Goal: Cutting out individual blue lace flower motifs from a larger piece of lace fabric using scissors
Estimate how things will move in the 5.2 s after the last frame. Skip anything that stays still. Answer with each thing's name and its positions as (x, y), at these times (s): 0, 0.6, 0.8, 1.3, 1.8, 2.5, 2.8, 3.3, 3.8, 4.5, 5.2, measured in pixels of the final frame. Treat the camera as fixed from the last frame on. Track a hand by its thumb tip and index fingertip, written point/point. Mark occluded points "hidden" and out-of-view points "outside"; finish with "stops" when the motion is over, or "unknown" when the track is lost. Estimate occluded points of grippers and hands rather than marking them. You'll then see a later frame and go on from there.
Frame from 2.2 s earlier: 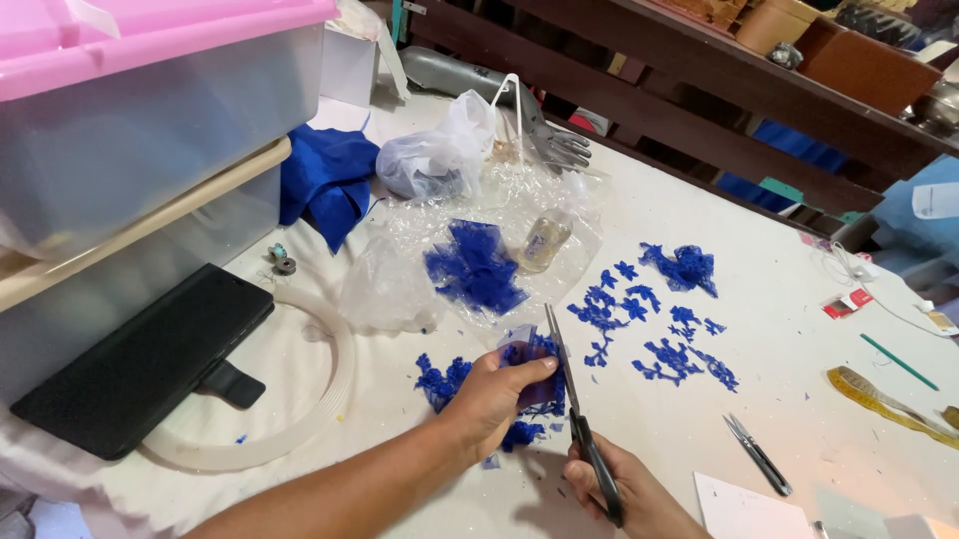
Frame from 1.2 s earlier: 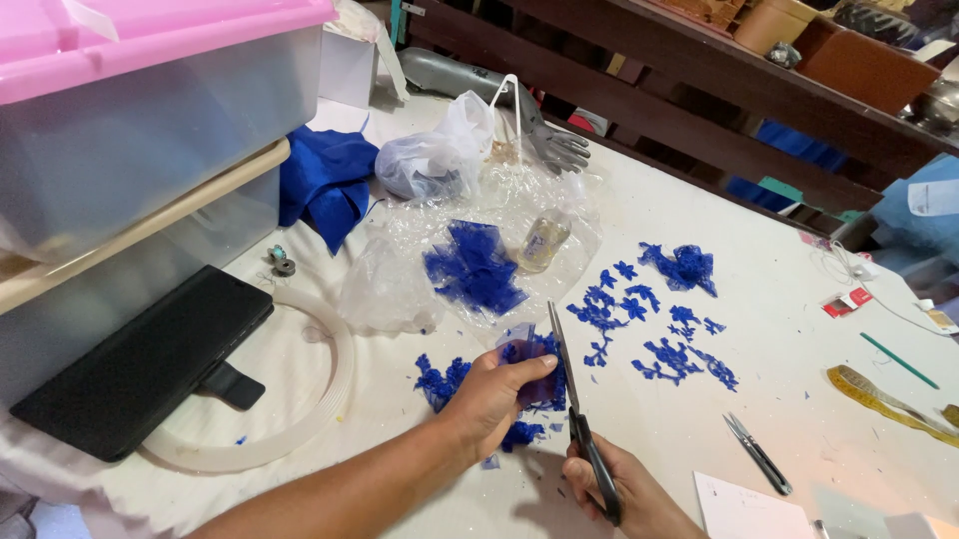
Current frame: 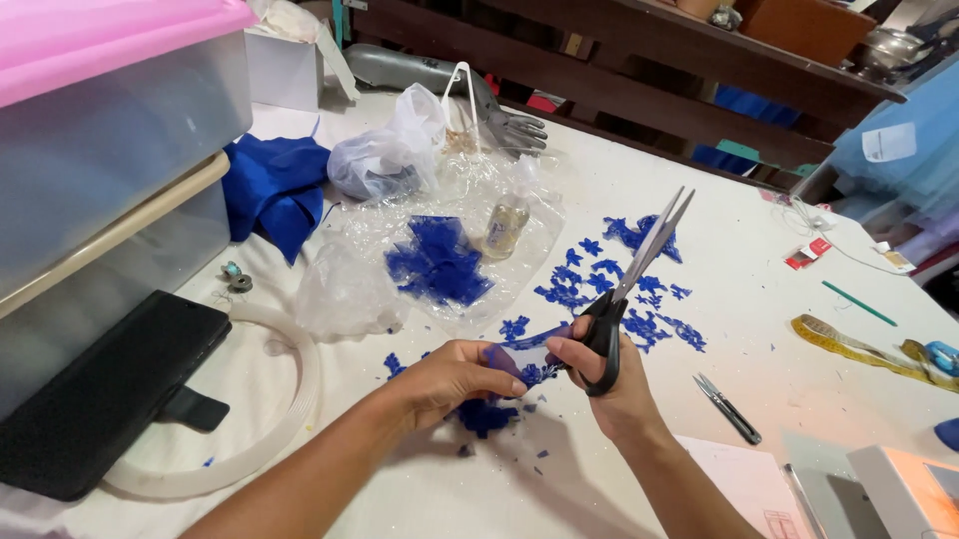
black-handled scissors: (622, 290) (611, 376) (602, 431) (556, 410) (555, 413) (552, 416) (554, 415) (553, 415) (550, 420) (551, 421) (554, 412)
blue lace fabric piece: (527, 356) (498, 337) (490, 326) (499, 342) (497, 345) (490, 353) (488, 353) (488, 352) (489, 361) (489, 363) (499, 357)
left hand: (527, 394)/(516, 378) (512, 351)/(513, 330) (501, 338)/(504, 311) (507, 366)/(514, 326) (502, 371)/(510, 323) (502, 378)/(506, 327) (499, 378)/(505, 324) (495, 371)/(499, 327) (496, 379)/(501, 330) (500, 383)/(506, 334) (506, 384)/(510, 343)
right hand: (544, 339)/(571, 331) (613, 418)/(600, 438) (618, 475)/(613, 489) (569, 464)/(570, 466) (564, 465)/(569, 470) (561, 473)/(572, 473) (563, 467)/(568, 471) (565, 470)/(571, 473) (559, 476)/(571, 475) (557, 476)/(569, 474) (561, 466)/(561, 467)

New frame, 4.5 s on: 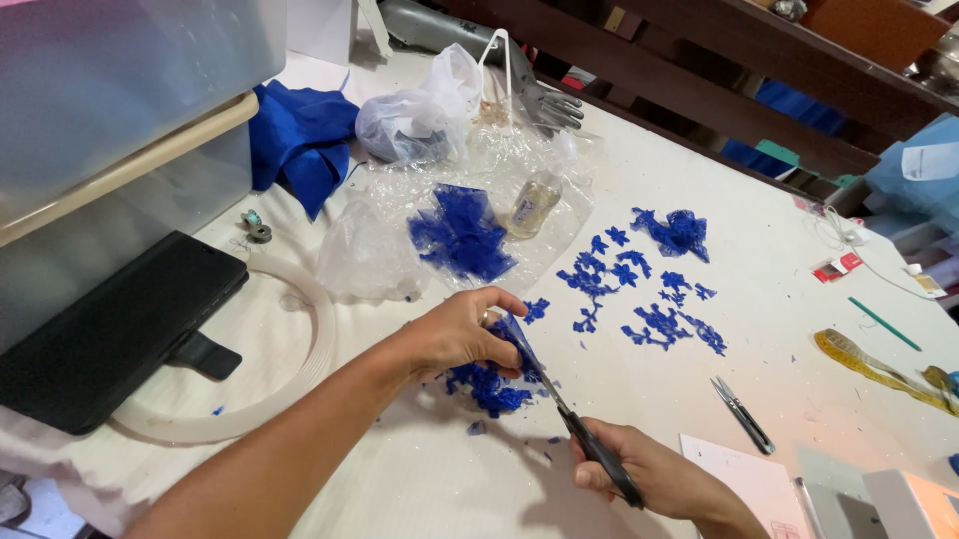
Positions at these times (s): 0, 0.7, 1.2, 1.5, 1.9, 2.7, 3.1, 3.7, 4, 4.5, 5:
blue lace fabric piece: (509, 344) (521, 339) (527, 343) (529, 340) (528, 340) (519, 330) (516, 338) stops
left hand: (520, 366)/(529, 316) (526, 367)/(533, 325) (539, 366)/(542, 324) (538, 365)/(544, 322) (538, 363)/(542, 320) (531, 348)/(530, 307) stops
right hand: (567, 466)/(577, 465) (573, 457)/(570, 457) (565, 448)/(564, 453) (565, 445)/(566, 452) (567, 441)/(567, 449) (566, 437)/(566, 447) (563, 450)/(560, 447) (563, 452)/(564, 453) (558, 447)/(566, 455) stops

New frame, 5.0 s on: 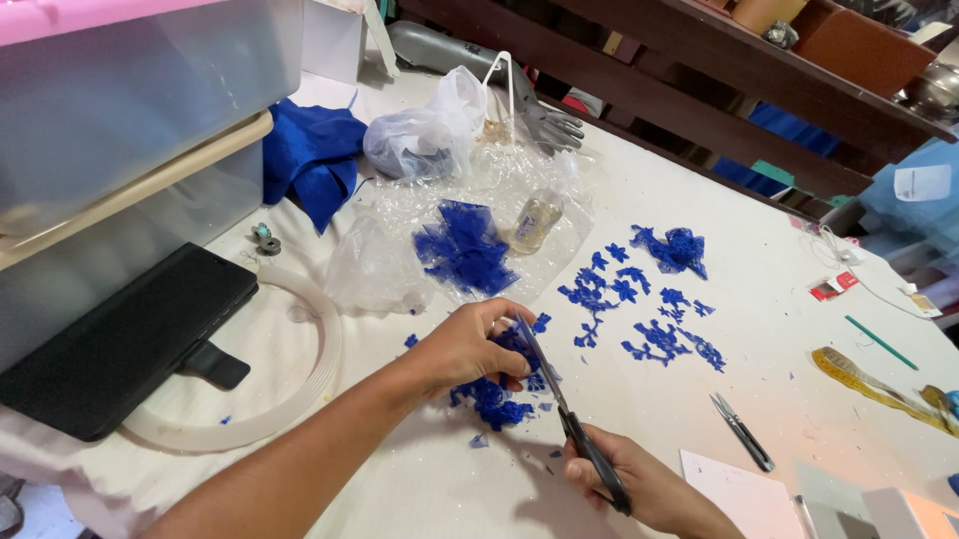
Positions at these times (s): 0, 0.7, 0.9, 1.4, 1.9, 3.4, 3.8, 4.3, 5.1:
blue lace fabric piece: (518, 353) (519, 348) (516, 346) (505, 367) (502, 373) (504, 373) (514, 366) (505, 342) (498, 337)
left hand: (529, 368)/(537, 325) (528, 362)/(520, 351) (529, 361)/(527, 348) (520, 379)/(520, 374) (521, 384)/(518, 379) (521, 388)/(518, 382) (520, 390)/(516, 377) (514, 335)/(502, 322) (505, 331)/(481, 312)
right hand: (562, 458)/(567, 468) (571, 453)/(571, 464) (571, 455)/(573, 465) (567, 481)/(576, 478) (561, 480)/(578, 481) (561, 474)/(569, 478) (576, 464)/(577, 474) stops

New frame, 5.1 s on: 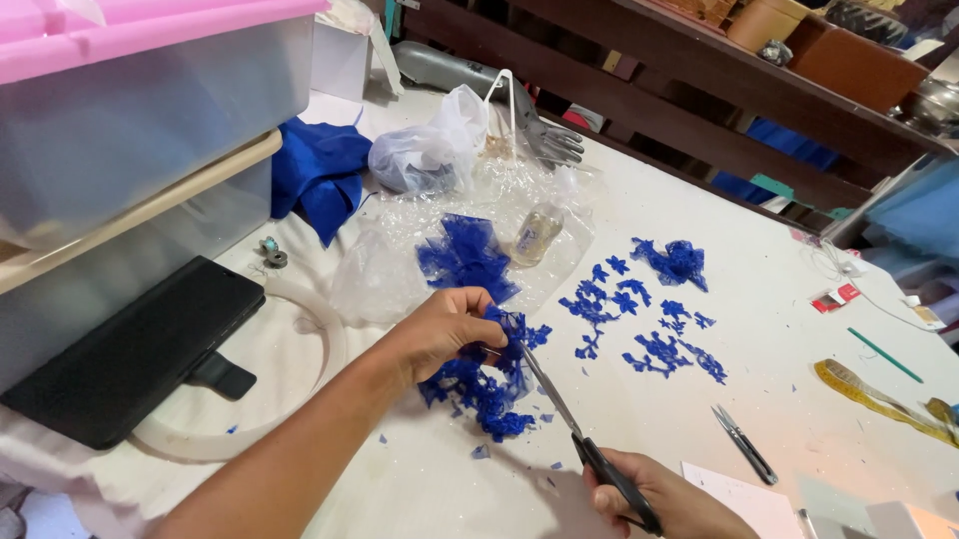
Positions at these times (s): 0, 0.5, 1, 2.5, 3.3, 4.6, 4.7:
black-handled scissors: (578, 434) (578, 433) (579, 433) (578, 431) (576, 418) (595, 454) (594, 454)
blue lace fabric piece: (501, 347) (498, 346) (499, 347) (497, 347) (504, 340) (496, 375) (495, 376)
left hand: (507, 342)/(484, 323) (503, 340)/(481, 324) (505, 339)/(482, 324) (512, 339)/(490, 322) (518, 329)/(477, 317) (513, 362)/(506, 340) (512, 364)/(508, 341)
right hand: (576, 480)/(574, 491) (578, 482)/(588, 489) (577, 483)/(588, 488) (579, 485)/(594, 486) (568, 471)/(593, 477) (609, 508)/(611, 514) (609, 506)/(612, 515)

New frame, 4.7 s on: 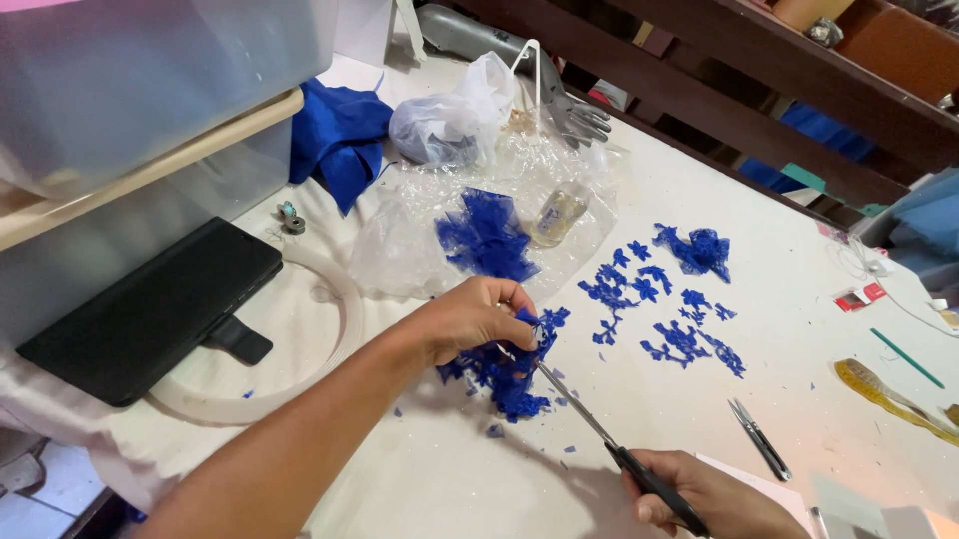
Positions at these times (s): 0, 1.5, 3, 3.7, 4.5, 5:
black-handled scissors: (610, 440) (603, 437) (590, 412) (580, 406) (583, 402) (585, 399)
blue lace fabric piece: (514, 356) (513, 358) (531, 351) (532, 359) (543, 359) (545, 360)
left hand: (532, 345)/(529, 322) (530, 350)/(533, 325) (542, 337)/(540, 310) (544, 348)/(544, 318) (553, 354)/(550, 323) (558, 353)/(552, 323)
right hand: (624, 493)/(625, 502) (612, 497)/(631, 497) (588, 461)/(583, 470) (571, 457)/(582, 462) (571, 450)/(576, 457) (577, 444)/(573, 452)

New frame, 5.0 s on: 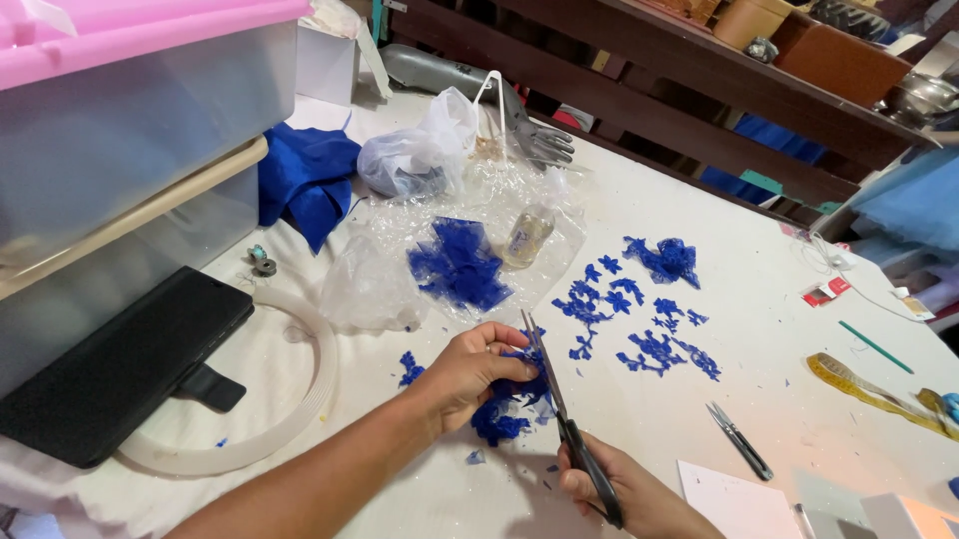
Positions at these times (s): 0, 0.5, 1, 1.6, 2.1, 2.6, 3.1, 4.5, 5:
blue lace fabric piece: (521, 382) (523, 382) (525, 384) (524, 392) (523, 391) (524, 387) (536, 402) (549, 404) (548, 405)
left hand: (533, 374)/(525, 345) (534, 375)/(525, 345) (539, 364)/(535, 361) (531, 371)/(528, 372) (531, 368)/(526, 369) (536, 367)/(529, 368) (546, 382)/(537, 377) (549, 380)/(550, 377) (548, 378)/(548, 377)

